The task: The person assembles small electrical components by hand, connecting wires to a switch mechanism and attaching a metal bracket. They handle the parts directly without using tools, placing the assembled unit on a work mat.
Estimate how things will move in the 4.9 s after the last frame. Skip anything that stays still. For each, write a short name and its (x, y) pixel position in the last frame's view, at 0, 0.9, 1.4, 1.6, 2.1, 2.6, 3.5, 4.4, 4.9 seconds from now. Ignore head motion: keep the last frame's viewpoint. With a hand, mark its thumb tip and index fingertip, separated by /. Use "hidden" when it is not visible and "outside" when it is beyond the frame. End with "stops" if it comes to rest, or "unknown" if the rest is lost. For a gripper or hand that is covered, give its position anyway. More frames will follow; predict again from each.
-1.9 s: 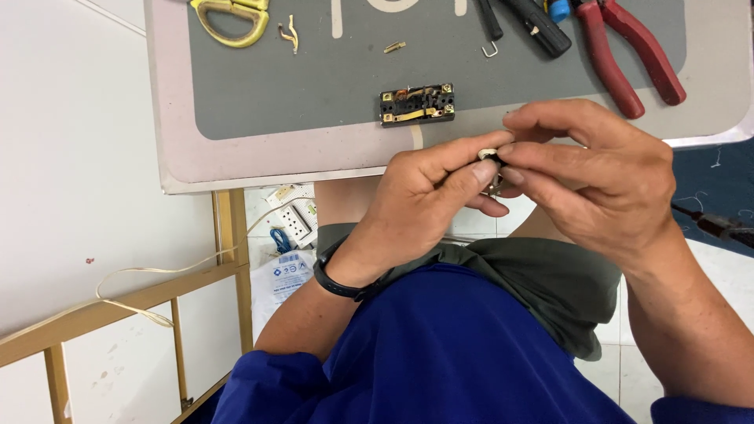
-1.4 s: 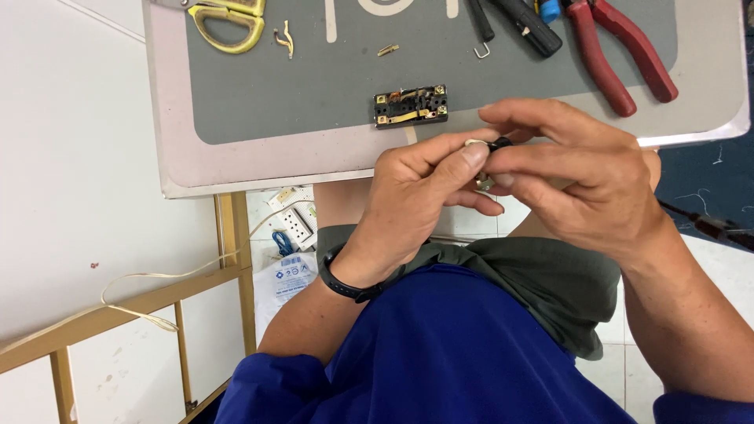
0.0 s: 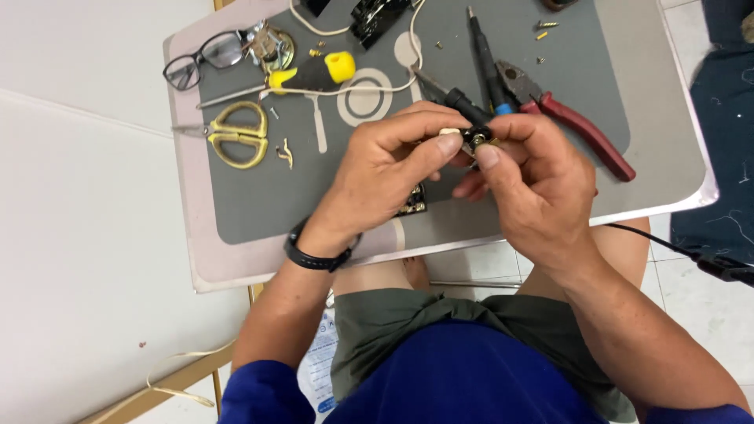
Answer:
black switch lever with white tip: (468, 135) (457, 121) (448, 128) (452, 131) (459, 126) (469, 121) (477, 132) (496, 132) (498, 126)
brass bracket with white plastic piece: (475, 147) (476, 137) (465, 146) (468, 150) (466, 149) (475, 144) (481, 151) (492, 149) (501, 154)
small wire torsion spring: hidden (476, 126) (459, 141) (460, 145) (459, 141) (465, 139) hidden hidden hidden
left hand: (453, 142)/(472, 130) (451, 126)/(453, 109) (442, 131)/(455, 127) (446, 133)/(468, 124) (450, 128)/(477, 91) (455, 143)/(470, 111) (453, 142)/(462, 134) (459, 156)/(470, 133) (495, 180)/(491, 130)
right hand: (484, 149)/(490, 133) (485, 144)/(468, 111) (481, 147)/(457, 131) (477, 140)/(456, 143) (476, 142)/(461, 133) (473, 153)/(474, 129) (469, 165)/(484, 126) (487, 161)/(483, 143) (511, 149)/(477, 158)

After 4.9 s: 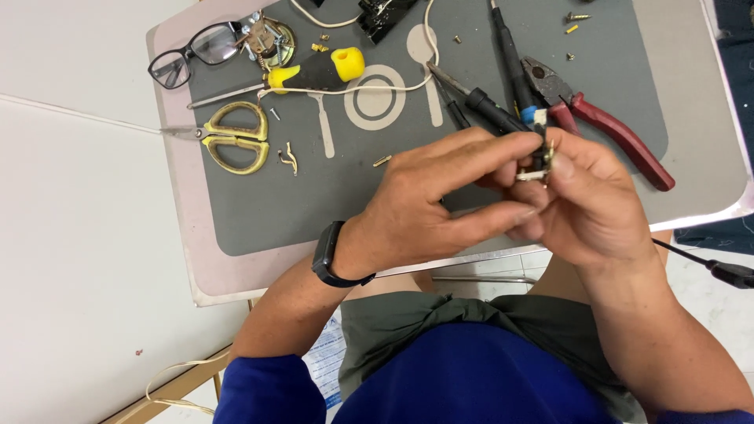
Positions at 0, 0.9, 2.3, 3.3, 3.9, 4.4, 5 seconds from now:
black switch lever with white tip: (540, 139) (488, 119) (494, 128) (479, 136) (477, 143) stops
brass bracket with white plastic piece: (540, 168) (516, 136) (500, 153) (490, 161) (492, 169) (495, 167) (496, 164)
left hand: (535, 199)/(537, 146) (481, 124)/(494, 111) (479, 130)/(485, 109) (466, 122)/(476, 116) (468, 122)/(476, 125) (476, 127)/(481, 123) (475, 139)/(481, 120)
right hand: (555, 165)/(510, 172) (529, 132)/(508, 113) (520, 138)/(510, 109) (499, 176)/(497, 129) (499, 184)/(489, 137) (491, 188)/(488, 132) (485, 183)/(490, 132)

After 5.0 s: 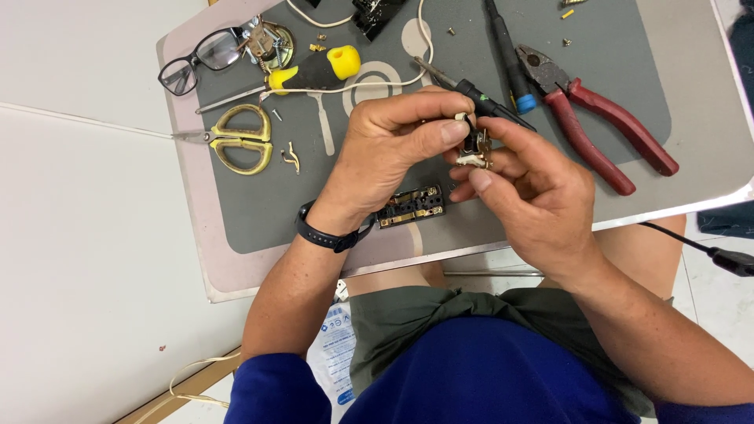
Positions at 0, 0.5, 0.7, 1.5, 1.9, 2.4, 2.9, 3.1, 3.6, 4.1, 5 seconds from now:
black switch lever with white tip: (469, 134) (474, 127) (469, 125) (430, 110) (434, 112) (445, 124) (449, 121) (452, 121) (458, 113) (454, 104) (462, 98)
brass bracket with white plastic piece: (476, 153) (515, 150) (515, 148) (475, 183) stops
small wire torsion spring: (455, 190) (455, 190) (455, 190) (455, 190) (465, 166) (482, 127) (462, 128) (461, 126) (459, 123) (462, 118) (468, 108)
left hand: (460, 130)/(467, 111) (460, 124)/(480, 108) (452, 119)/(474, 106) (415, 97)/(434, 91) (421, 99)/(437, 87) (432, 116)/(450, 97) (439, 117)/(455, 94) (441, 117)/(458, 93) (446, 114)/(459, 82) (449, 113)/(455, 75) (430, 96)/(442, 95)
right hand: (475, 174)/(478, 123) (505, 167)/(533, 122) (504, 165)/(538, 120) (464, 197)/(467, 194) (467, 197)/(459, 200) (487, 132)/(483, 130) (471, 129)/(466, 132) (472, 123)/(468, 127) (462, 123)/(474, 108) (457, 119)/(459, 104) (480, 109)/(472, 113)

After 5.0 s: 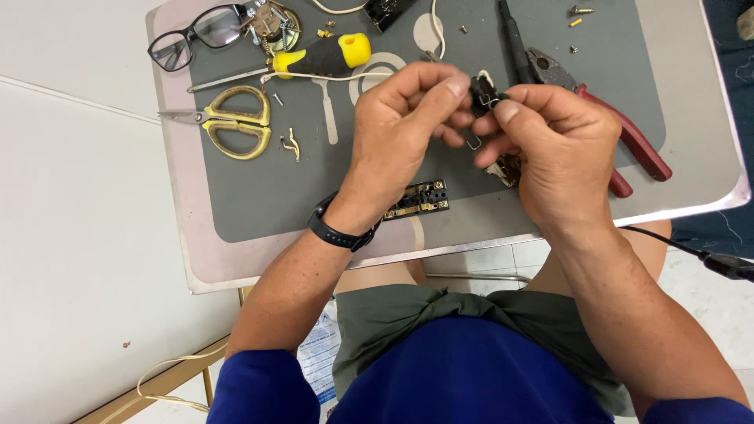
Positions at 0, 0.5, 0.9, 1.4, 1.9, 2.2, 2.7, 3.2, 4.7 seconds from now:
black switch lever with white tip: (483, 92) (493, 84) (493, 84) (504, 82) (505, 86) (499, 92) (496, 93) (499, 94) (646, 146)
small wire torsion spring: (489, 102) (494, 97) (490, 100) (498, 104) (495, 108) (492, 111) (489, 111) (494, 121) (622, 169)
left hand: (457, 86)/(467, 86) (476, 102)/(486, 112) (478, 108)/(482, 125) (490, 120)/(499, 115) (481, 112)/(484, 127) (478, 108)/(478, 127) (475, 108)/(474, 130) (474, 103)/(483, 117) (504, 185)/(491, 172)
right hand: (500, 105)/(492, 108) (502, 103)/(501, 97) (496, 102)/(490, 112) (511, 95)/(504, 105) (509, 101)/(503, 119) (503, 106)/(496, 121) (501, 108)/(494, 121) (502, 107)/(496, 124) (633, 161)/(629, 174)

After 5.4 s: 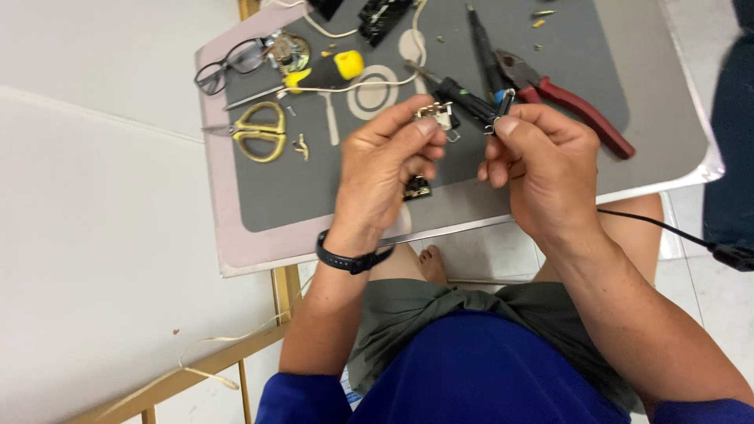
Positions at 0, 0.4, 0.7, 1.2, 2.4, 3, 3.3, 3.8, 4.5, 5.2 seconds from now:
black switch lever with white tip: (504, 107) (482, 111) (476, 105) (476, 103) (491, 126) (485, 124) (490, 126) stops
brass bracket with white plastic piece: (437, 115) (449, 148) (443, 153) hidden hidden (459, 164) (477, 167) (468, 159) (466, 156) (465, 151)
small wire torsion spring: (491, 127) (471, 127) (462, 120) (463, 118) (480, 134) (476, 128) (480, 130) (483, 134) (485, 134) (479, 137)
left hand: (431, 127)/(431, 102) (443, 165)/(434, 134) (433, 162)/(429, 151) (442, 129)/(456, 116) (469, 146)/(478, 147) (447, 168)/(449, 145) (468, 185)/(466, 156) (462, 177)/(461, 151) (451, 166)/(450, 150) (455, 163)/(448, 144)
right hand: (500, 121)/(498, 135) (476, 123)/(478, 146) (469, 118)/(466, 127) (472, 115)/(475, 134) (497, 114)/(493, 125) (500, 114)/(492, 130) (509, 117)/(499, 127) (508, 121)/(498, 133) (511, 119)/(500, 134) (498, 125)/(490, 132)

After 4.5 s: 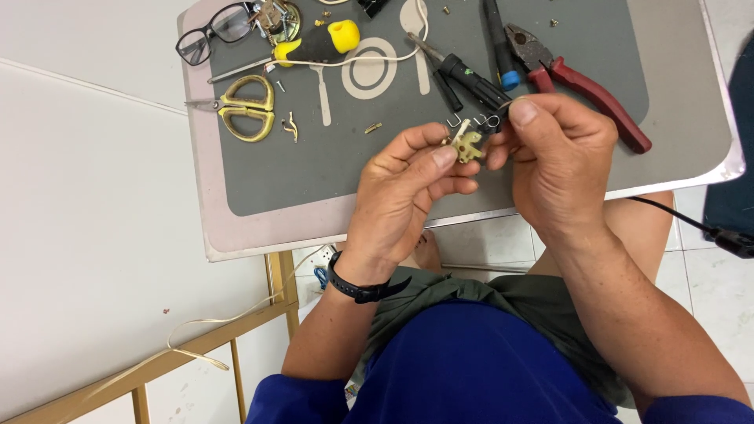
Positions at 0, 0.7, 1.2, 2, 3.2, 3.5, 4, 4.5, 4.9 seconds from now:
black switch lever with white tip: (496, 119) (491, 117) (482, 134) (475, 144) (440, 145) (431, 142) (443, 125) (431, 134) (435, 139)
brass bracket with white plastic piece: (465, 144) (466, 138) (456, 145) (449, 156) (431, 159) (426, 155) (433, 140) (420, 151) (425, 153)
small wire torsion spring: (488, 120) (481, 124) (472, 143) (466, 156) hidden hidden hidden hidden hidden
left hand: (449, 155)/(448, 137) (453, 151)/(446, 130) (462, 162)/(443, 119) (455, 170)/(450, 130) (441, 171)/(428, 103) (430, 167)/(424, 116) (435, 154)/(427, 91) (421, 169)/(428, 95) (418, 167)/(416, 118)
right hand: (517, 105)/(504, 121) (503, 111)/(493, 118) (495, 125)/(480, 136) (483, 134)/(470, 138) (447, 145)/(434, 141) (445, 152)/(433, 122) (448, 148)/(451, 102) (435, 153)/(432, 113) (443, 150)/(447, 105)

